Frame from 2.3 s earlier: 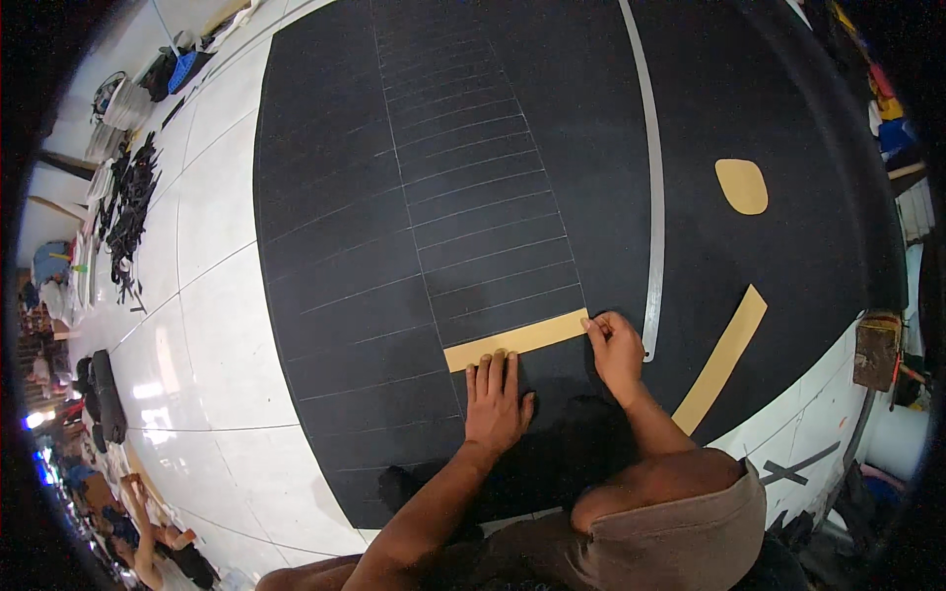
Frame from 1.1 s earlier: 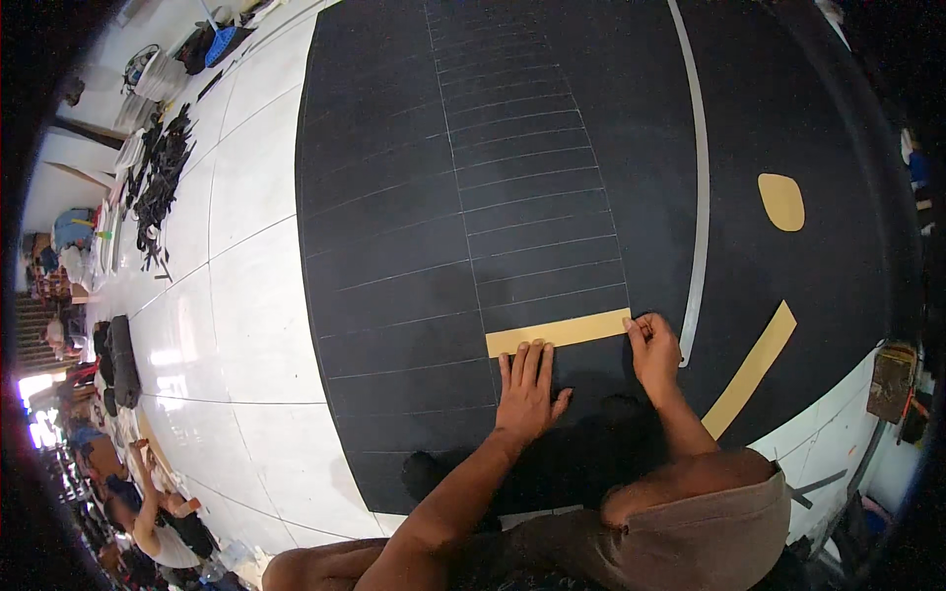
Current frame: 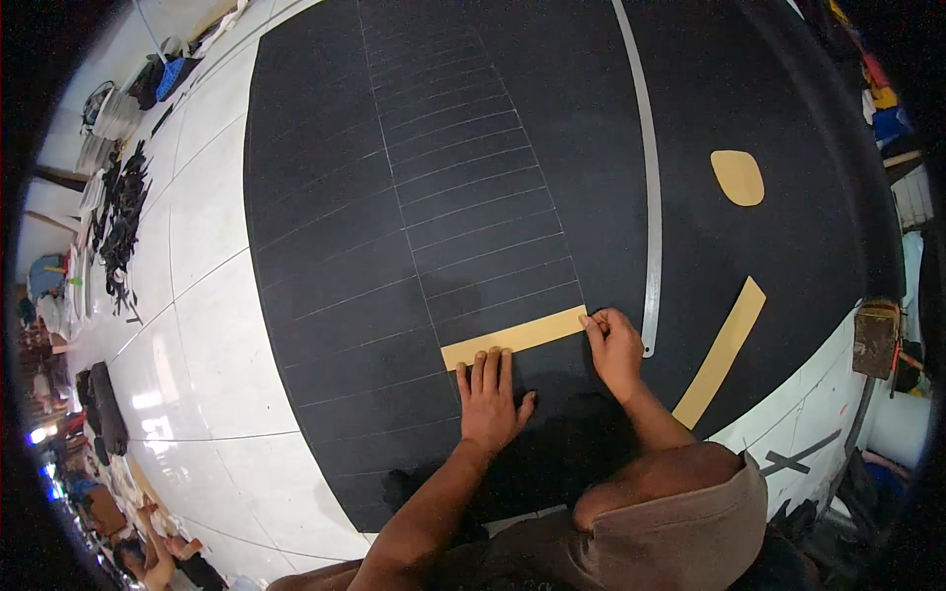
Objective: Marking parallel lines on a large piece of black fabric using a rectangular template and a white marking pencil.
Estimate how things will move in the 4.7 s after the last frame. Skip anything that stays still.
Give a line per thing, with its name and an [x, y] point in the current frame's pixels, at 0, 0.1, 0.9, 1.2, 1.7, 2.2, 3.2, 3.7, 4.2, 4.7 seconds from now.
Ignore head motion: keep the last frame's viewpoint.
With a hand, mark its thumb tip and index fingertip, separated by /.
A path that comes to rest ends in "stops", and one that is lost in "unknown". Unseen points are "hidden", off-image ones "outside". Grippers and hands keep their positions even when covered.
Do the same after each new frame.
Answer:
tan rectangular cardboard template: [516, 337] [517, 336] [521, 335] [522, 336] [521, 336] [524, 338] [521, 337] [493, 315] [492, 347] [518, 374]
thin marking pencil: hidden hidden [474, 374] [472, 371] [517, 357] [605, 330] [480, 375] hidden hidden hidden
left hand: [529, 394]/[504, 350] [531, 393]/[505, 348] [517, 315]/[501, 342] [517, 313]/[504, 341] [517, 315]/[502, 345] [517, 315]/[502, 343] [508, 322]/[498, 348] [494, 381]/[481, 347] [510, 378]/[498, 338] [543, 396]/[520, 363]
right hand: [586, 318]/[597, 324] [588, 317]/[598, 323] [480, 378]/[476, 368] [468, 378]/[462, 365] [518, 365]/[515, 351] [607, 329]/[608, 325] [482, 382]/[476, 373] [616, 341]/[604, 323] [546, 386]/[545, 372] [517, 330]/[513, 324]

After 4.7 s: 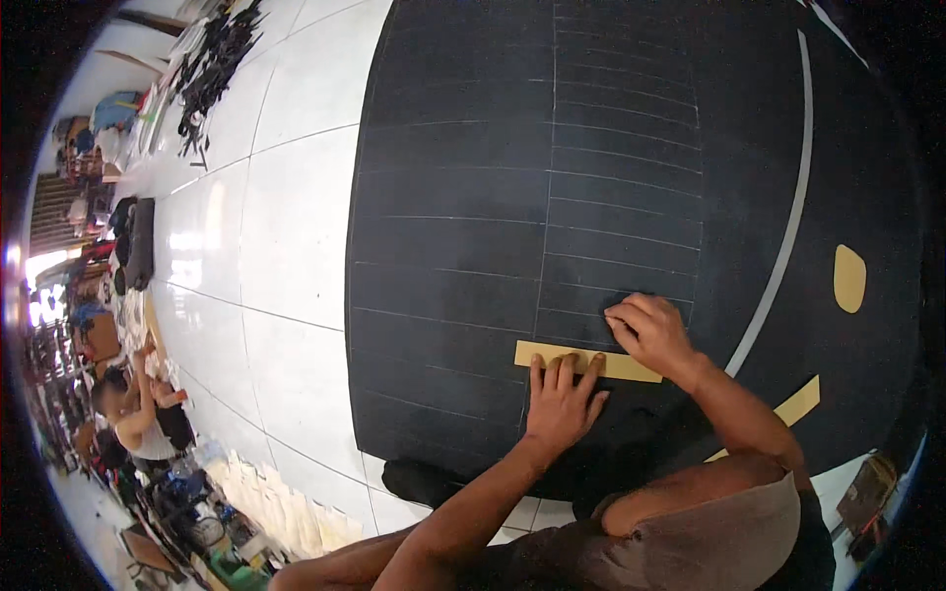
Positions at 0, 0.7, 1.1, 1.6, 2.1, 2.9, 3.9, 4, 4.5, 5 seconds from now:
tan rectangular cardboard template: [590, 362] [593, 355] [607, 356] [608, 350] [598, 341] stops
thin marking pencil: hidden [645, 370] [706, 472] [705, 437] [702, 407] hidden hidden hidden hidden hidden
left hand: [603, 393]/[597, 352] [599, 405]/[596, 362] [619, 403]/[619, 385] [593, 413]/[601, 384] [583, 398]/[589, 352] [580, 396]/[573, 353] [577, 388]/[567, 347] stops
right hand: [613, 321]/[611, 313] [637, 366]/[644, 360] [695, 463]/[704, 460] [657, 471]/[668, 474] [693, 413]/[702, 409] [665, 354]/[678, 361] stops

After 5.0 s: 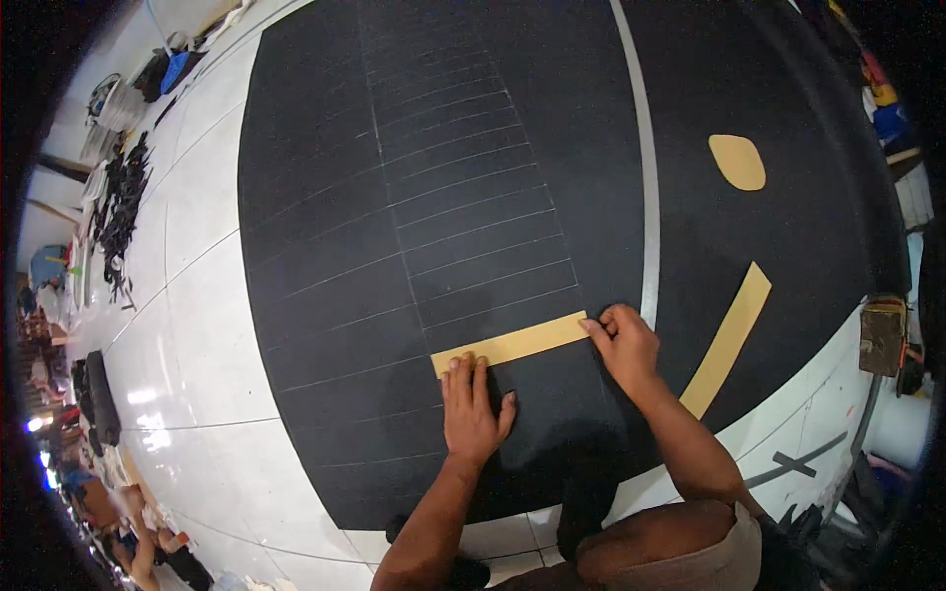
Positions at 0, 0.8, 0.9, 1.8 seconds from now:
left hand: [509, 395]/[480, 359] [511, 390]/[491, 357] [513, 386]/[491, 355] [488, 331]/[479, 345]
right hand: [588, 323]/[608, 324] [587, 323]/[607, 325] [585, 321]/[606, 324] [468, 385]/[463, 373]

